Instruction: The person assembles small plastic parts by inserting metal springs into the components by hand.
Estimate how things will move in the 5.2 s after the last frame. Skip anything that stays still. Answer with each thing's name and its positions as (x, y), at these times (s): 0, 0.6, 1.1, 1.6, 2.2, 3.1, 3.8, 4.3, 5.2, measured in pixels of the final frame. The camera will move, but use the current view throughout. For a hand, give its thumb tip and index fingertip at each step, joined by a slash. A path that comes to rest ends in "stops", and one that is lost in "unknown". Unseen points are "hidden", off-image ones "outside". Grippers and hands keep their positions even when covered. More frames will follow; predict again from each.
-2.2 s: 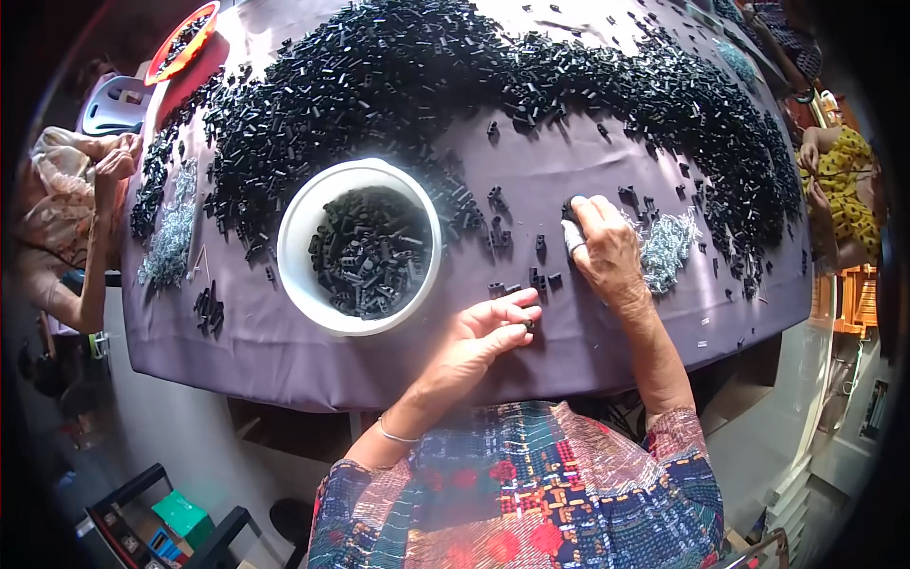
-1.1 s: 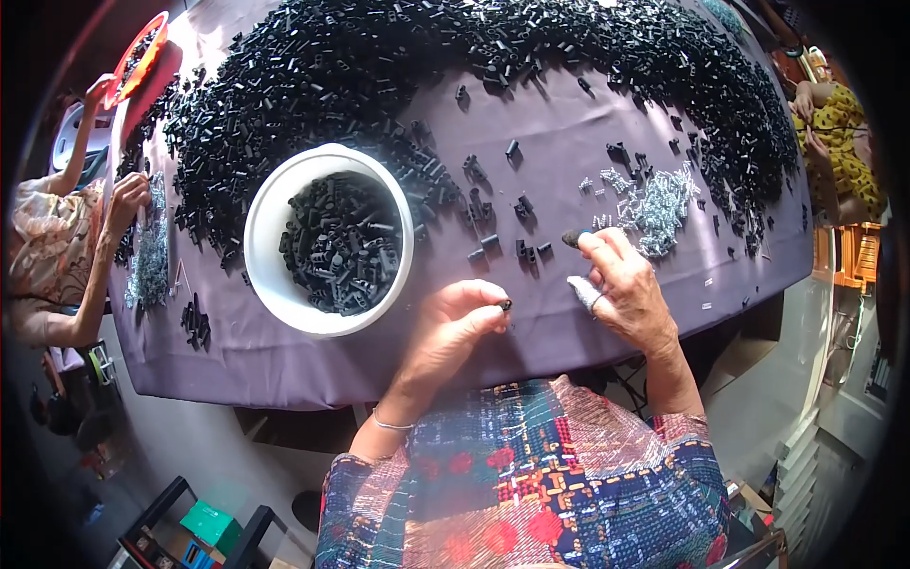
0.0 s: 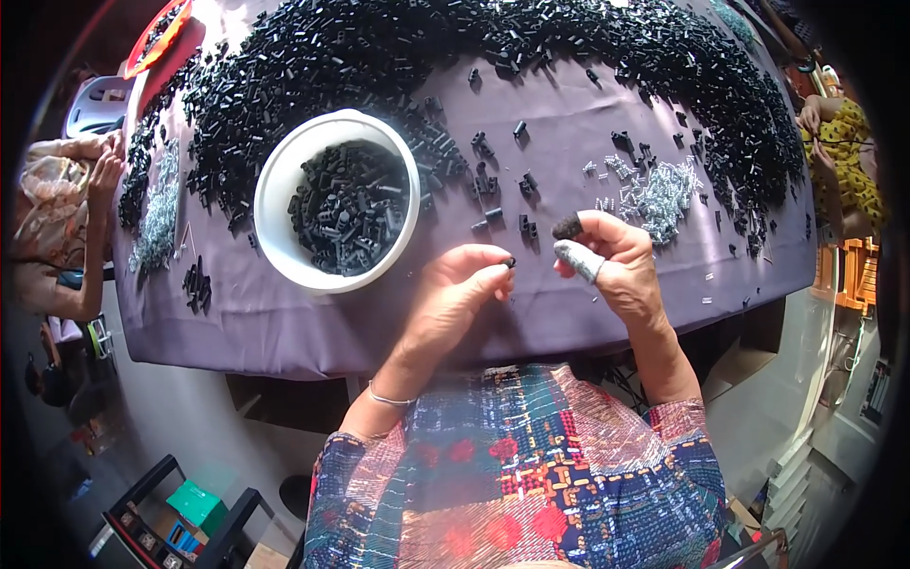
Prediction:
small black plastic part: (510, 262) (534, 284) (531, 285) (529, 283) (525, 271) (530, 274) (532, 288) hidden hidden
small black plastic part: (533, 230) (533, 230) (533, 230) (533, 230) (533, 230) (533, 230) (533, 230) (531, 228) (538, 303)
left hand: (500, 272)/(505, 257) (525, 298)/(526, 277) (524, 298)/(525, 278) (520, 291)/(522, 276) (519, 277)/(525, 268) (507, 276)/(519, 268) (520, 286)/(522, 286) (365, 227)/(352, 210) (531, 310)/(530, 295)
right hand: (559, 253)/(556, 230) (554, 297)/(555, 271) (549, 298)/(550, 274) (549, 286)/(542, 272) (534, 288)/(538, 263) (532, 296)/(537, 256) (523, 308)/(534, 284) (533, 245)/(540, 219) (543, 315)/(548, 293)

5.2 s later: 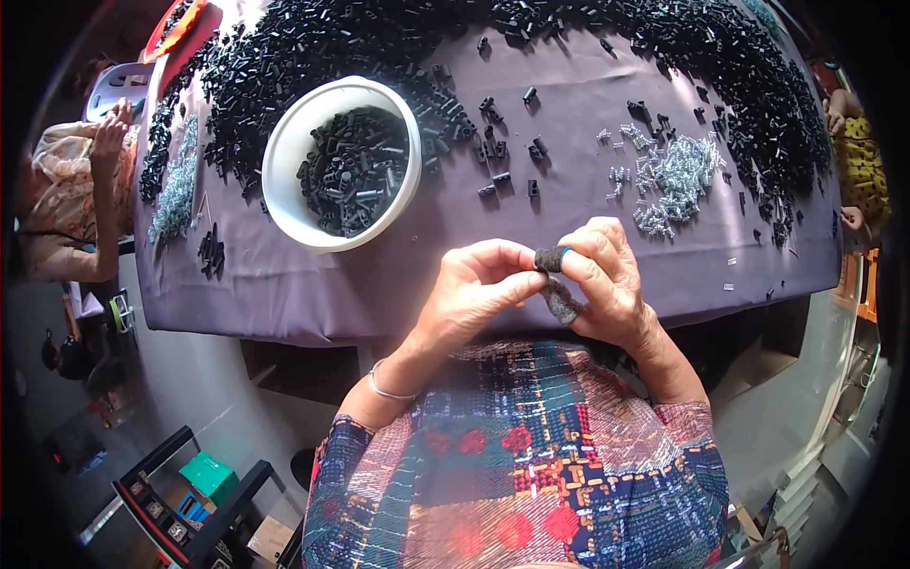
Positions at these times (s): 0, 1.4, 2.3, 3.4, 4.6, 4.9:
left hand: (538, 279)/(539, 264) (515, 274)/(520, 269) (535, 284)/(538, 275) (530, 283)/(538, 277) (540, 283)/(543, 267) (537, 279)/(541, 266)
right hand: (552, 286)/(556, 260) (621, 240)/(627, 226) (576, 281)/(575, 254) (609, 251)/(603, 225) (565, 281)/(568, 258) (559, 279)/(564, 258)

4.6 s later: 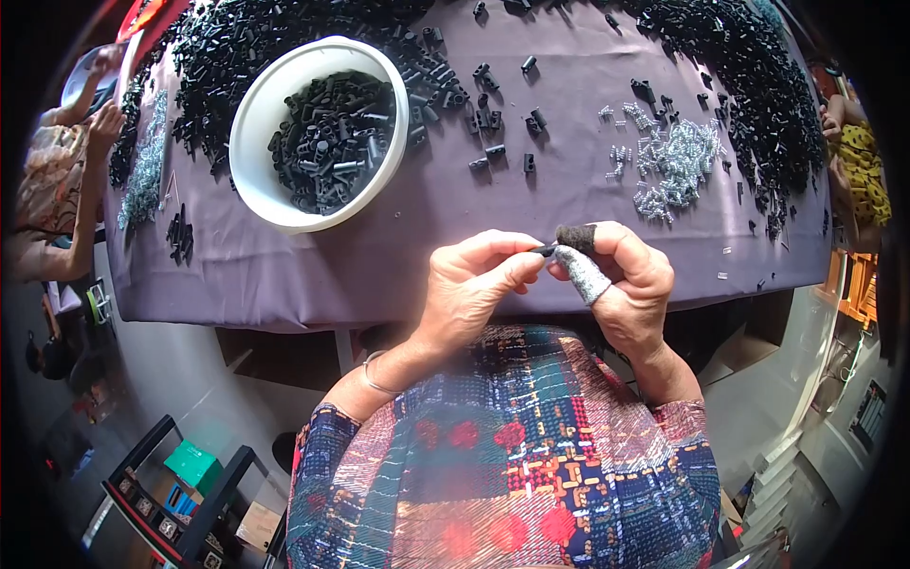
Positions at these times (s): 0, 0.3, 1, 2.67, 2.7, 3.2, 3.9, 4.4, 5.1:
small black plastic part: (545, 250) (541, 249) (532, 238) (542, 230) (541, 230) (537, 238) hidden hidden hidden
small black plastic part: (529, 164) (529, 164) (529, 164) (529, 164) (529, 164) (529, 164) (529, 164) (533, 178) (536, 226)
left hand: (535, 266)/(538, 249) (531, 261)/(535, 247) (528, 250)/(534, 239) (523, 227)/(532, 232) (524, 229)/(533, 235) (521, 233)/(531, 241) (373, 196)/(361, 185) (505, 251)/(499, 222) (530, 241)/(536, 226)
right hand: (562, 265)/(566, 240) (555, 262)/(561, 240) (551, 251)/(549, 239) (533, 255)/(550, 215) (532, 258)/(549, 218) (522, 266)/(543, 227) (570, 221)/(581, 192) (534, 197)/(549, 168) (549, 249)/(567, 212)

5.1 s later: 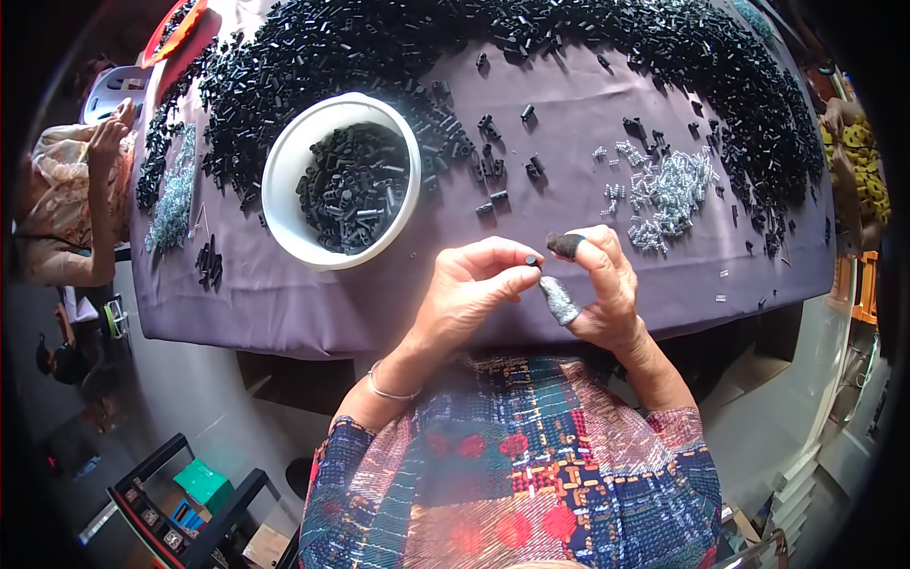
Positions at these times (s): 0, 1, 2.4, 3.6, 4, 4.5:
small black plastic part: (535, 263) (532, 275) (530, 173) (506, 266) (502, 259) (526, 230)
left hand: (531, 276)/(536, 262) (518, 281)/(526, 276) (519, 180)/(526, 175) (501, 278)/(502, 263) (500, 273)/(494, 258) (522, 244)/(520, 228)
right hand: (549, 283)/(563, 249) (569, 272)/(576, 251) (576, 145)/(565, 127) (597, 197)/(591, 173) (643, 221)/(643, 200) (642, 227)/(642, 209)

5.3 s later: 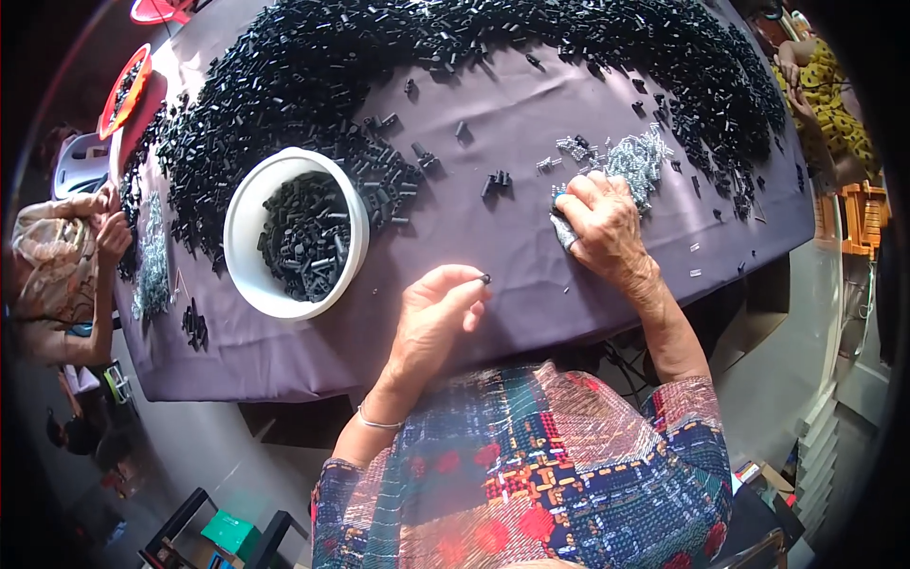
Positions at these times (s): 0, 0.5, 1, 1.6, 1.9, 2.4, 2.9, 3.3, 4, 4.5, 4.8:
small black plastic part: (485, 279) (489, 276) (490, 276) (503, 286) (504, 283) (497, 279) (500, 279) (492, 271) (504, 283) (506, 287) (505, 293)
small metal spring: hidden hidden hidden hidden hidden hidden hidden (518, 225) (514, 281) (512, 286) hidden
left hand: (473, 284)/(480, 278) (478, 285)/(484, 277) (479, 285)/(486, 275) (501, 295)/(503, 281) (493, 289)/(503, 282) (485, 283)/(495, 276) (489, 283)/(498, 278) (481, 277)/(490, 271) (494, 290)/(502, 283) (497, 295)/(501, 289) (498, 296)/(503, 293)
right hand: (569, 219)/(566, 213) (564, 248)/(561, 227) (536, 241)/(539, 224) (530, 294)/(524, 266) (528, 277)/(529, 255) (509, 195)/(524, 178) (528, 188)/(531, 173) (527, 240)/(527, 210) (533, 285)/(528, 271) (535, 290)/(527, 279) (534, 294)/(527, 287)

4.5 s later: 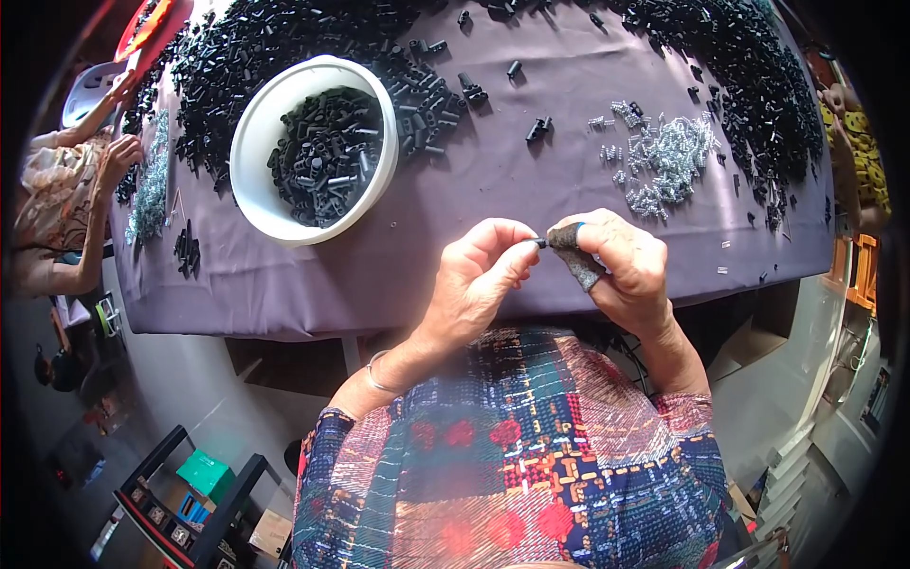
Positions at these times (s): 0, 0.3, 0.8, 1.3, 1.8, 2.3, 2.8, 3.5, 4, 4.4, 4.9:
small black plastic part: (540, 242) (538, 249) (528, 239) (530, 232) (530, 232) (522, 216) (529, 206) (531, 219) (532, 235) (533, 238) hidden
left hand: (530, 248)/(533, 244) (531, 250)/(534, 248) (522, 244)/(526, 240) (524, 238)/(528, 235) (524, 236)/(528, 235) (508, 218)/(517, 217) (511, 211)/(519, 205) (510, 218)/(519, 212) (516, 229)/(523, 231) (520, 238)/(524, 237) (327, 166)/(305, 148)
right hand: (570, 251)/(566, 236) (568, 254)/(565, 245) (559, 243)/(551, 231) (559, 240)/(553, 225) (550, 240)/(548, 231) (540, 226)/(531, 193) (528, 232)/(538, 174) (539, 239)/(542, 197) (531, 248)/(540, 216) (523, 247)/(541, 235) (577, 155)/(571, 124)

